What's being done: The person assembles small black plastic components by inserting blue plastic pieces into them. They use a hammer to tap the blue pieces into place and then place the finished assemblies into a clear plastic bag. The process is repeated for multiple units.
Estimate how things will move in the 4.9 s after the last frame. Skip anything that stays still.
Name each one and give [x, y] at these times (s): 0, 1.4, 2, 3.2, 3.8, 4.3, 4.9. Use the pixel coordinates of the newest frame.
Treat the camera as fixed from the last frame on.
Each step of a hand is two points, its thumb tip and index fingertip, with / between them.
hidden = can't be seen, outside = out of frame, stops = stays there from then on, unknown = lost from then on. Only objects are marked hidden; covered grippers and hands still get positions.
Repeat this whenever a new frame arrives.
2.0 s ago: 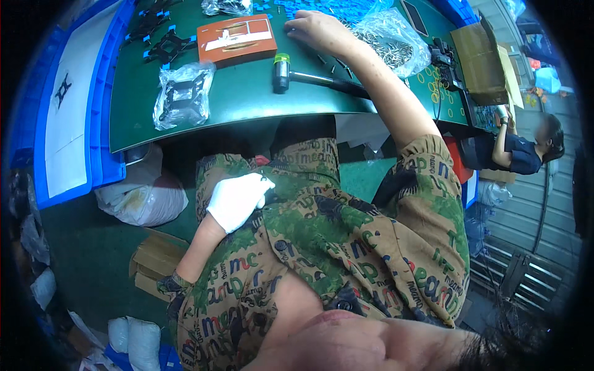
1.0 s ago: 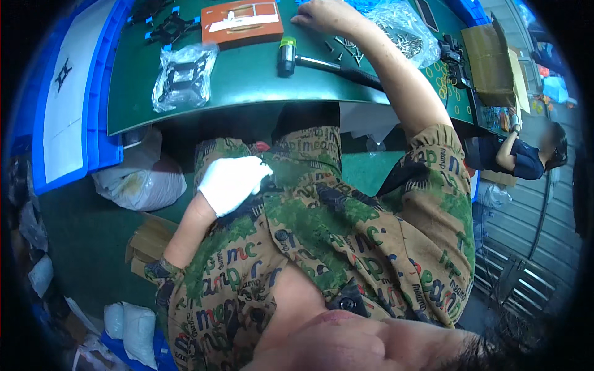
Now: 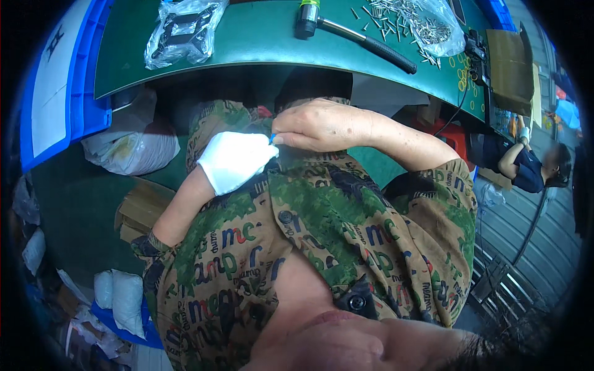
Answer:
black X-shaped bracket: [265, 167] [236, 152] [271, 108] [264, 120] [264, 149] [256, 150] [258, 152]
small blue plastic clip: [272, 139] hidden [273, 137] [254, 145] [250, 160] [247, 174] hidden
silver metal screw: hidden hidden hidden [259, 89] [262, 120] hidden hidden
left hand: [269, 159]/[265, 159] [229, 129]/[241, 142] [251, 97]/[261, 78] [256, 115]/[259, 109] [261, 134]/[268, 136] [252, 143]/[257, 138] [257, 144]/[260, 141]
right hand: [280, 144]/[283, 137] [268, 134]/[280, 135] [356, 22]/[349, 13] [270, 96]/[259, 81] [270, 119]/[261, 111] [273, 118]/[264, 108] outside

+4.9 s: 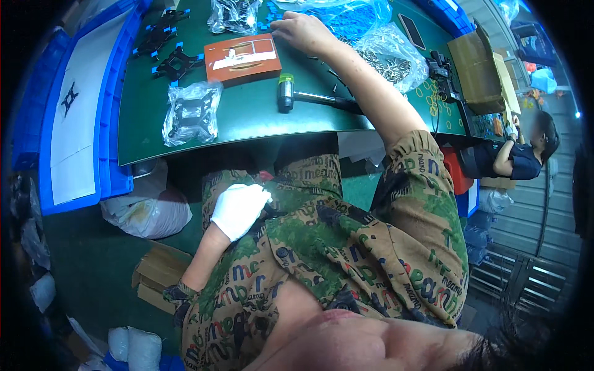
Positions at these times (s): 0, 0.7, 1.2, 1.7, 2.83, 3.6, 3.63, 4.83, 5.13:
black X-shaped bracket: [264, 211] [267, 211] [268, 211] [270, 212] [274, 222] [246, 172] [250, 172] [272, 173] [271, 172]
small blue plastic clip: hidden hidden hidden hidden [274, 200] [263, 153] [268, 154] hidden hidden
left hand: [261, 205]/[264, 202] [267, 201]/[266, 203] [265, 203]/[264, 203] [266, 203]/[267, 201] [275, 213]/[275, 211] [233, 172]/[239, 160] [237, 171]/[244, 161] [270, 163]/[266, 158] [266, 167]/[264, 158]
right hand: [277, 34]/[272, 28] [289, 37]/[297, 37] [286, 50]/[296, 48] [271, 185]/[271, 179] [279, 203]/[287, 198] [336, 91]/[332, 83] [335, 92]/[330, 84] [276, 158]/[270, 151] [270, 155]/[262, 143]

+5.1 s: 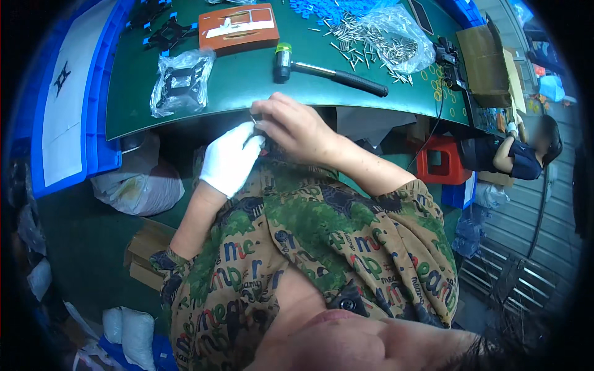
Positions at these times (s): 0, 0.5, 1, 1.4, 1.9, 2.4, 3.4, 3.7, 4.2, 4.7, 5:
black X-shaped bracket: [265, 146] [260, 177] [260, 184] [264, 187] [261, 186] [262, 185] [265, 191] [266, 191] stops
small blue plastic clip: [259, 177] [252, 192] [246, 207] hidden hidden hidden hidden hidden hidden hidden hidden
small blue plastic clip: hidden [279, 180] [277, 188] [280, 191] [277, 191] [278, 192] [281, 194] stops
silver metal screw: [253, 120] [252, 154] [252, 159] [254, 165] hidden hidden hidden hidden hidden hidden hidden
left hand: [259, 140]/[258, 130] [253, 162]/[261, 163] [252, 169]/[259, 172] [254, 173]/[262, 175] [257, 173]/[260, 177] [258, 176]/[261, 178] [263, 179]/[264, 179] [263, 180]/[261, 181] [263, 184]/[257, 185] [263, 187]/[263, 182] [262, 188]/[264, 182]
right hand: [263, 127]/[255, 114] [263, 152]/[252, 144] [258, 158]/[253, 152] [258, 164]/[255, 156] [298, 97]/[291, 85] [322, 27]/[313, 22] [305, 43]/[299, 37] [268, 172]/[262, 167] [269, 172]/[275, 161] [275, 163]/[277, 157] [276, 170]/[281, 161]

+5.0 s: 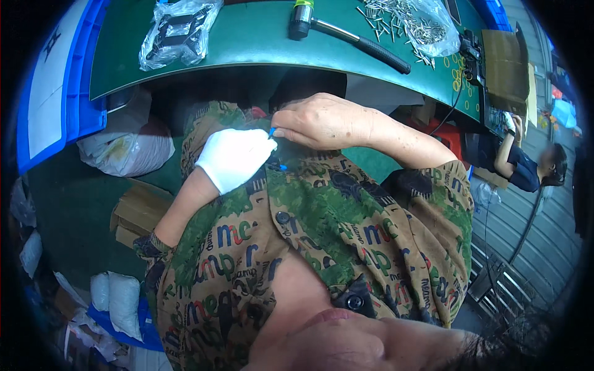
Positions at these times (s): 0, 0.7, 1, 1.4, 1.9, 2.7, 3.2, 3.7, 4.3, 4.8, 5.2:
black X-shaped bracket: [269, 164] [270, 168] [271, 170] [217, 139] [124, 20] [103, 29] stops
black X-shaped bracket: [180, 32] [180, 32] [180, 32] [180, 32] [180, 32] [180, 28] [228, 71] [233, 96] [247, 106] [259, 89] [284, 95]
small clear plastic bag: [180, 32] [180, 32] [180, 32] [180, 32] [180, 32] [181, 28] [228, 66] [222, 102] outside hidden hidden
small blue plastic clip: [283, 167] [284, 173] [262, 168] [223, 159] hidden hidden hidden hidden hidden hidden hidden
small blue plastic clip: [272, 132] [274, 140] [274, 145] [244, 130] hidden hidden hidden hidden hidden hidden hidden
left hand: [261, 154]/[263, 148] [271, 157]/[263, 155] [272, 159]/[264, 157] [205, 138]/[210, 123] [118, 10]/[116, 17] [140, 90]/[146, 78] [200, 74]/[223, 68] [225, 93]/[223, 70] [224, 96]/[244, 68] [230, 83]/[240, 54] [267, 71]/[276, 56]
right hand: [280, 137]/[285, 127] [280, 144]/[287, 137] [281, 150]/[288, 144] [266, 123]/[285, 137] [275, 101]/[285, 116] [212, 54]/[209, 47] [270, 100]/[260, 96] [258, 97]/[267, 93] outside outside [362, 9]/outside

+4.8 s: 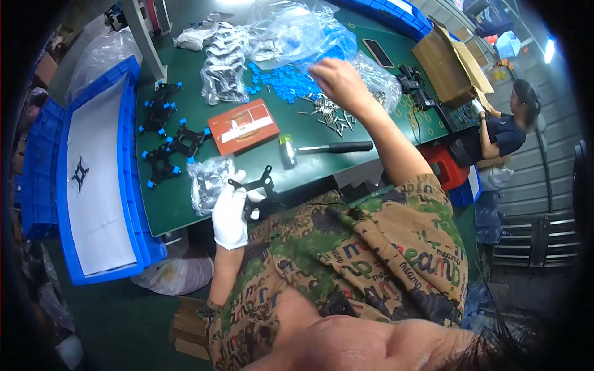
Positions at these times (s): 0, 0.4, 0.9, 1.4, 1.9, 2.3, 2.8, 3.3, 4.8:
black X-shaped bracket: [257, 194] [274, 194] [272, 169] [263, 176] [267, 201] [266, 214] [268, 222] [266, 222] [260, 225]
silver metal screw: hidden hidden hidden [268, 159] [264, 179] [262, 196] [263, 206] [260, 206] [258, 203]
left hand: [239, 194]/[241, 177] [259, 182]/[263, 172] [261, 163]/[262, 154] [267, 168]/[261, 161] [265, 193]/[270, 190] [263, 205]/[266, 206] [265, 213]/[270, 216] [262, 213]/[268, 214] [259, 217]/[264, 214]
right hand: [311, 80]/[308, 73] [302, 115]/[296, 111] [287, 121]/[280, 118] [276, 160]/[270, 158] [270, 181]/[261, 172] [273, 194]/[262, 189] [270, 203]/[260, 197] [264, 204]/[257, 198] [274, 123]/[269, 118]

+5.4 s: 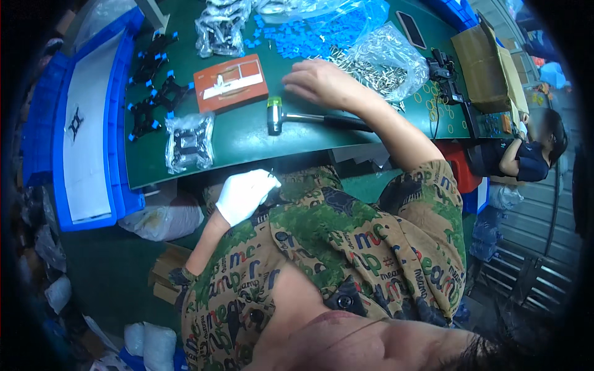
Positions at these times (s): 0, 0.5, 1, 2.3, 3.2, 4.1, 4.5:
black X-shaped bracket: [269, 195] [280, 197] [282, 198] [267, 164] [281, 167] [277, 179] [282, 195]
silver metal screw: hidden hidden hidden hidden [276, 138] [273, 158] [277, 173]
left hand: [273, 185]/[275, 186] [278, 187]/[273, 191] [280, 189]/[279, 191] [254, 158]/[262, 147] [279, 156]/[282, 161] [273, 171]/[280, 166] [277, 181]/[285, 183]
right hand: [290, 93]/[288, 86] [285, 180]/[285, 175] [286, 181]/[293, 180] [319, 90]/[321, 86] [278, 133]/[275, 130] [287, 155]/[271, 147] [286, 170]/[276, 163]

